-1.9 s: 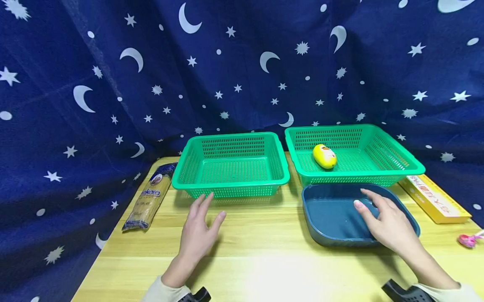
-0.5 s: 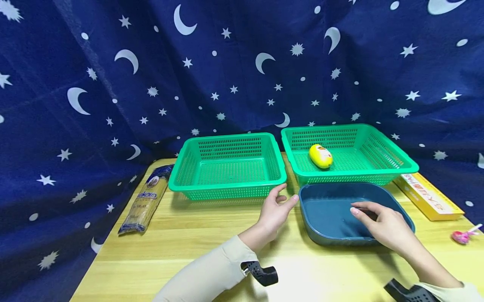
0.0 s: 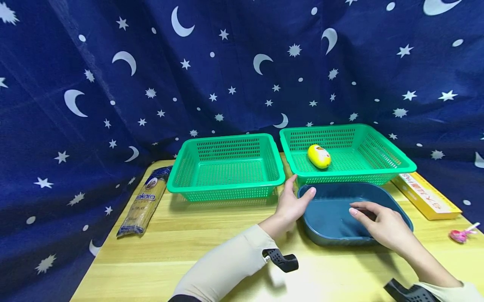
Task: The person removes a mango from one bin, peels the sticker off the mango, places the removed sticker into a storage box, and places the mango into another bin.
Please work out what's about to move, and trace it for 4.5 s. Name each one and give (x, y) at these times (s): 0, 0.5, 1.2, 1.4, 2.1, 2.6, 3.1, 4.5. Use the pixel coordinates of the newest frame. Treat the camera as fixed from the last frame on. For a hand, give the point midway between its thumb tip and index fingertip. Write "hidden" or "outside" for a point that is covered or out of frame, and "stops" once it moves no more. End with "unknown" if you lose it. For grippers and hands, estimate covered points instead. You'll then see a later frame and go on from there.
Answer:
left hand: (311, 182) (308, 174) (306, 168) stops
right hand: (358, 211) (358, 212) (362, 195) (363, 189) (360, 167) (351, 153) (345, 142) (329, 140)

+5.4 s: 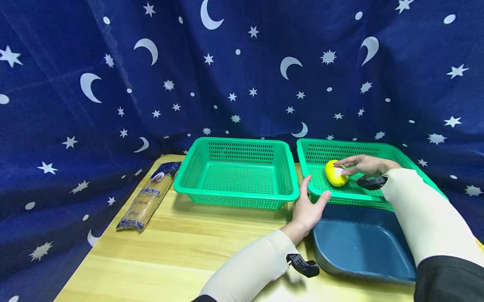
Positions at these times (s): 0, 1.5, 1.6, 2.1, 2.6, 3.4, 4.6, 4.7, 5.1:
yellow mango: (336, 173) (335, 173) (335, 173) (338, 170) (340, 169) (346, 166) (353, 161) (353, 162) (355, 165)
white printed sticker: (340, 171) (338, 171) (338, 170) (340, 168) (343, 167) (350, 163) (358, 160) (359, 160) (360, 164)
right hand: (346, 170) (342, 171) (343, 170) (344, 169) (347, 167) (354, 164) (363, 161) (363, 162) (367, 166)

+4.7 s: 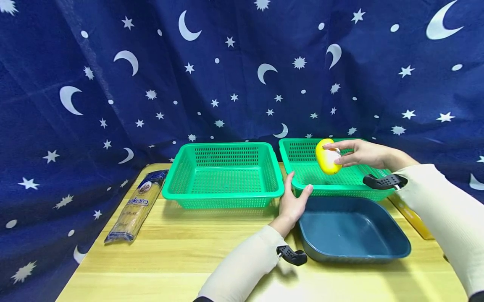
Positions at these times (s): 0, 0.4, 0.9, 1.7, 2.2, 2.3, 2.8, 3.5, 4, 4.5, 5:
yellow mango: (328, 156) (330, 159) (329, 165) (315, 188) (300, 214) (298, 218) (276, 229) (260, 234) (257, 236) stops
white printed sticker: (333, 154) (334, 158) (334, 164) (320, 188) (306, 214) (304, 218) (281, 229) (265, 233) (261, 235) (257, 235) (256, 234)
left hand: (309, 179) (308, 179) (306, 182) (289, 216) (275, 225) (273, 224) (260, 221) (255, 224) (254, 225) stops
right hand: (338, 156) (341, 159) (340, 166) (325, 190) (312, 216) (310, 220) (285, 232) (267, 239) (262, 239) (259, 238) (258, 235)

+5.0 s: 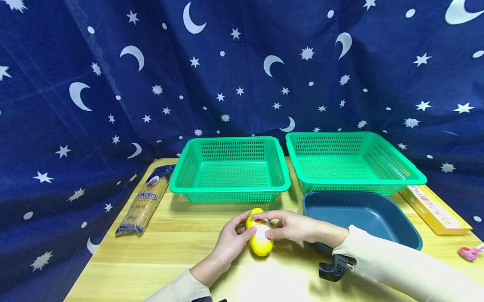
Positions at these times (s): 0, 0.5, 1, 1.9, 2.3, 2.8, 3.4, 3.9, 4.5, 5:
right hand: (264, 230) (264, 228) (267, 222) (271, 224) (271, 225) (271, 227) (272, 228) (272, 227) stops

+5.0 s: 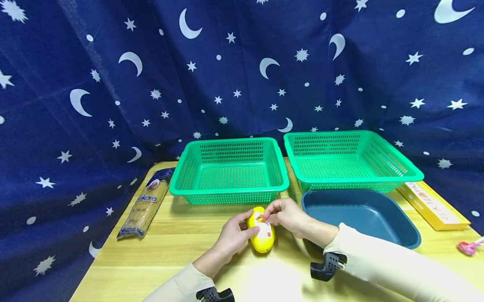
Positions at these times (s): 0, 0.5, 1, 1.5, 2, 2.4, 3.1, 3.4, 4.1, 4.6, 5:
white printed sticker: (263, 226) (262, 223) (262, 224) (261, 223) (261, 222) (261, 224) (268, 216) (269, 220) (308, 202) (325, 206) (327, 214)
left hand: (262, 222) (260, 222) (262, 222) (265, 227) (265, 229) (266, 232) (267, 233) (268, 234) (266, 228) stops
right hand: (270, 223) (268, 219) (269, 221) (268, 220) (271, 216) (272, 218) (276, 213) (277, 212) (315, 196) (330, 200) (333, 208)

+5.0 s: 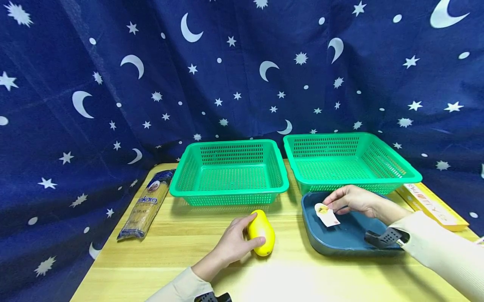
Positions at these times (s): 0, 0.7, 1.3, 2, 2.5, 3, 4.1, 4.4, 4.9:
left hand: (266, 230) (265, 230) (266, 230) (265, 230) (265, 230) (266, 229) (219, 194) (208, 190) (205, 187)
right hand: (332, 209) (331, 216) (333, 220) (335, 222) (342, 225) (341, 223) (341, 218) (337, 216) (333, 211)

